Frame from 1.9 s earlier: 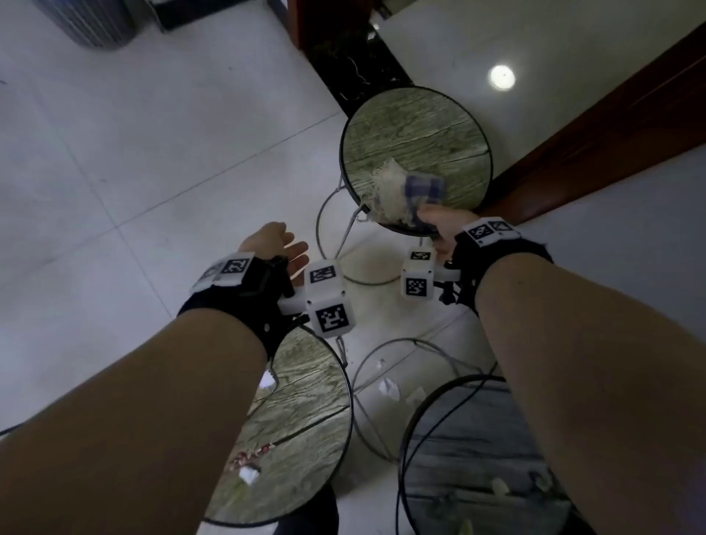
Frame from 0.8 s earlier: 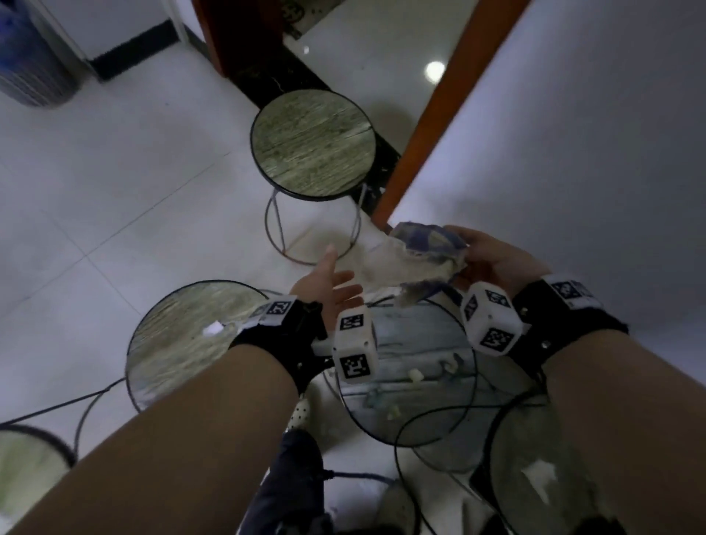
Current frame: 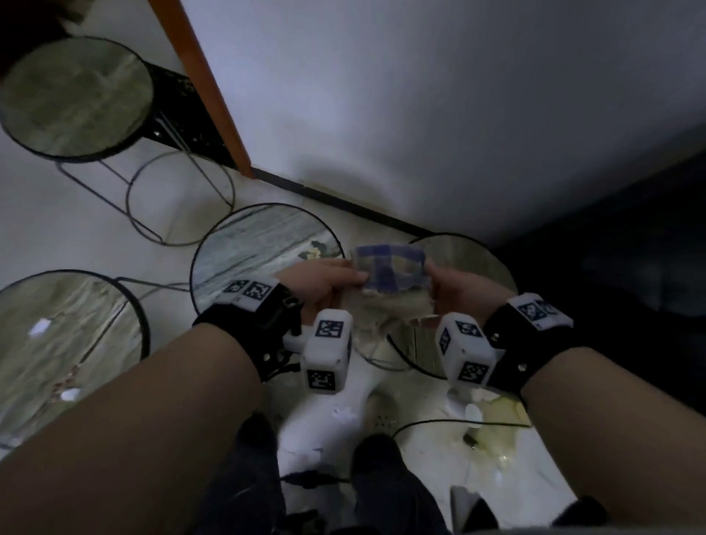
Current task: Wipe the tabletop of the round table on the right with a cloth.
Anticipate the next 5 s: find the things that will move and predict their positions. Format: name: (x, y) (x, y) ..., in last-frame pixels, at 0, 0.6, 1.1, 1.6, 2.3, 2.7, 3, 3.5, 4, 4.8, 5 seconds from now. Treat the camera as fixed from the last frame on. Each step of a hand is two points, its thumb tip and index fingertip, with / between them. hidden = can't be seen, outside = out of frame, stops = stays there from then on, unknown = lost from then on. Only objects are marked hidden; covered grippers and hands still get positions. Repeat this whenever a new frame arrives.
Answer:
blue checked cloth with frayed beige edge: (390, 285) (390, 263) (412, 368) (399, 461) (393, 433) (392, 418) (453, 372) (461, 341) (470, 355) (467, 366) (468, 353)
left hand: (364, 277)/(379, 277) (333, 223)/(360, 249) (313, 333)/(363, 369) (300, 508)/(348, 534) (295, 464)/(347, 481) (296, 445)/(343, 460) (320, 371)/(349, 371) (377, 310)/(381, 322) (353, 325)/(384, 338) (342, 316)/(364, 317) (342, 306)/(368, 307)
right hand: (414, 261)/(395, 278) (408, 249)/(393, 261) (455, 361)/(433, 388) (412, 470)/(402, 443) (412, 425)/(404, 427) (403, 423)/(391, 405) (462, 383)/(460, 363) (469, 345)/(460, 347) (477, 360)/(471, 356) (473, 368)/(480, 347) (470, 356)/(481, 333)

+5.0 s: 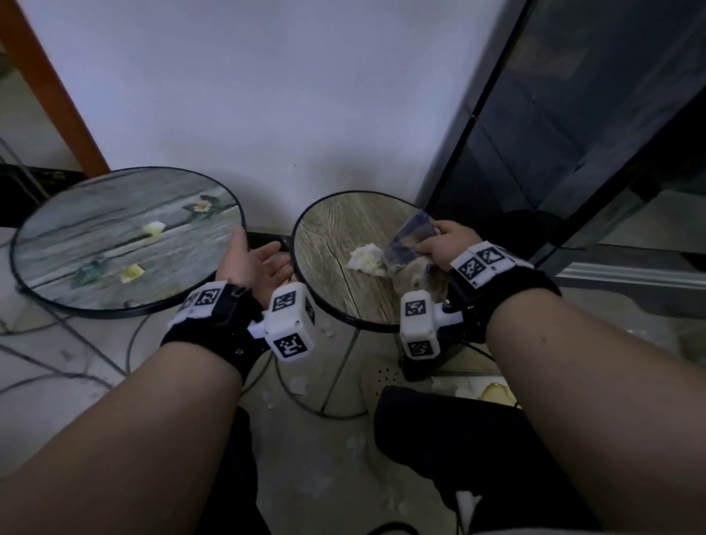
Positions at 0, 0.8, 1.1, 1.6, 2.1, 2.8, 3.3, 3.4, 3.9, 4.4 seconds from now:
blue checked cloth with frayed beige edge: (411, 253) (410, 270) (364, 280) (383, 273) (363, 279) (352, 281) (346, 290) (347, 291) (345, 288) (343, 272)
crumpled white tissue scrap: (367, 260) (367, 260) (311, 290) hidden hidden hidden hidden hidden hidden hidden
left hand: (246, 226)/(286, 245) (236, 232)/(283, 254) (236, 232)/(285, 253) (230, 230)/(281, 253) (229, 230)/(281, 253) (232, 232)/(282, 253) (227, 231)/(277, 251) (232, 231)/(282, 255) (280, 230)/(328, 269) (240, 218)/(303, 247)
right hand: (414, 248)/(416, 228) (413, 269)/(417, 252) (368, 284)/(359, 260) (393, 271)/(381, 257) (390, 268)/(388, 256) (358, 289)/(358, 279) (361, 276)/(367, 259) (366, 276)/(366, 259) (355, 274)/(348, 261) (353, 277)/(348, 254)

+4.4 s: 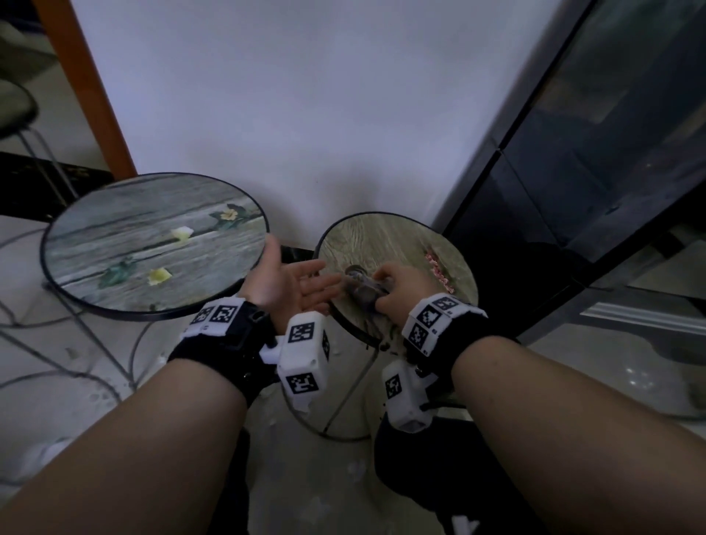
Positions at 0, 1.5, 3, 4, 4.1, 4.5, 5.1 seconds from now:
blue checked cloth with frayed beige edge: (367, 295) (330, 255) (330, 250) (332, 255) (333, 255) (346, 255) (349, 264)
left hand: (274, 235)/(329, 267) (255, 234)/(305, 274) (294, 226)/(349, 273) (281, 232)/(329, 270) (282, 232)/(328, 272) (280, 226)/(329, 270) (313, 267)/(320, 279)
right hand: (378, 300)/(373, 277) (334, 255)/(330, 245) (330, 261)/(330, 244) (337, 261)/(331, 247) (341, 262)/(333, 248) (353, 260)/(345, 247) (355, 273)/(351, 257)

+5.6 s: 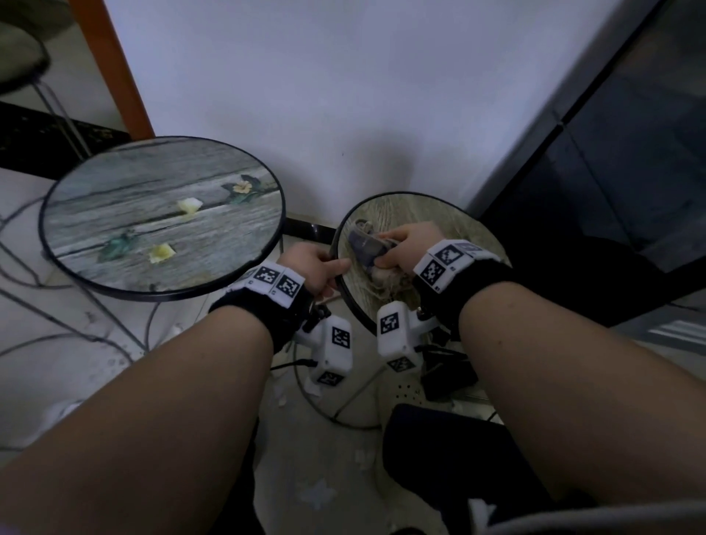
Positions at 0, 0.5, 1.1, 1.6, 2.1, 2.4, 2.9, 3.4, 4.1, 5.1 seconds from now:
blue checked cloth with frayed beige edge: (373, 256) (379, 270) (381, 284) (388, 304) (386, 304) (390, 303) (403, 301) (397, 286) (387, 263) (376, 236)
left hand: (347, 257)/(340, 278) (351, 276)/(347, 300) (351, 266)/(348, 287) (353, 272)/(351, 297) (354, 277)/(353, 299) (352, 276)/(351, 295) (348, 280)/(331, 243) (347, 276)/(331, 242) (340, 256)/(336, 231) (339, 245)/(341, 226)
right hand: (379, 264)/(374, 244) (384, 278)/(380, 254) (388, 296)/(382, 270) (394, 316)/(388, 286) (393, 318)/(386, 290) (400, 317)/(391, 289) (415, 311)/(403, 283) (404, 297)/(399, 270) (394, 271)/(389, 248) (384, 243)/(378, 224)

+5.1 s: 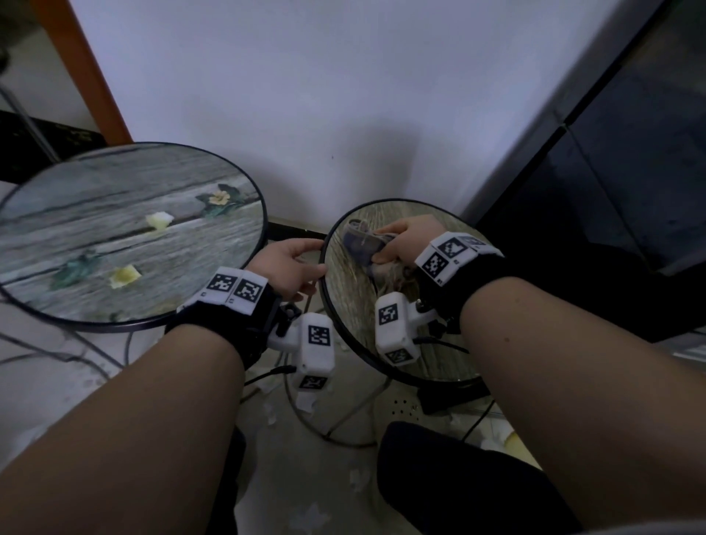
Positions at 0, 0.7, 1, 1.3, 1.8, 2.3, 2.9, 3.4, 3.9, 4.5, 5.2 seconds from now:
blue checked cloth with frayed beige edge: (367, 252) (361, 231) (358, 223) (356, 214) (356, 208) (372, 207) (379, 225) (385, 245) (392, 264) (400, 290) (406, 315)
left hand: (327, 263)/(329, 241) (323, 256)/(325, 241) (324, 256)/(325, 241) (323, 253)/(327, 241) (323, 252)/(331, 242) (324, 251)/(331, 242) (324, 250)/(331, 241) (324, 251)/(330, 242) (326, 253)/(327, 245) (332, 279)/(326, 257) (344, 316)/(328, 280)
right hand: (375, 260)/(370, 238) (365, 237)/(360, 219) (361, 226)/(361, 209) (361, 218)/(358, 205) (358, 213)/(361, 194) (377, 213)/(378, 196) (384, 233)/(378, 220) (393, 257)/(385, 240) (404, 281)/(394, 257) (409, 305)/(403, 279) (413, 336)/(406, 308)

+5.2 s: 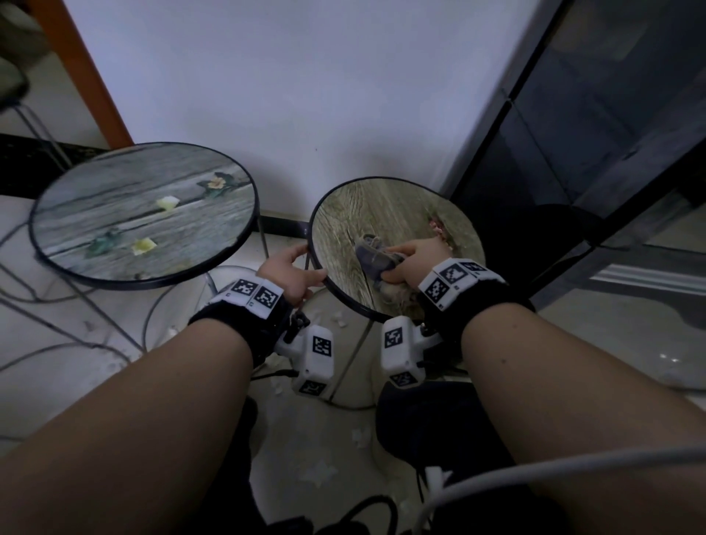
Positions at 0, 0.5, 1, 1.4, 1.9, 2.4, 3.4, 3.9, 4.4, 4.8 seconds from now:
blue checked cloth with frayed beige edge: (378, 264) (384, 280) (381, 284) (403, 278) (400, 275) (391, 257) (378, 227) (372, 218) (366, 204) (361, 192)
left hand: (326, 268)/(312, 243) (343, 283)/(329, 247) (342, 279)/(328, 245) (341, 276)/(328, 243) (334, 269)/(322, 226) (328, 249)/(315, 215) (320, 236)/(321, 210) (312, 235)/(321, 209) (303, 224)/(314, 211) (311, 218)/(316, 207)
right hand: (384, 279)/(379, 259) (389, 293)/(383, 270) (396, 296)/(385, 274) (413, 289)/(403, 266) (413, 285)/(404, 265) (399, 266)/(396, 249) (385, 236)/(382, 221) (377, 227)/(376, 212) (368, 209)/(368, 196) (363, 196)/(366, 184)

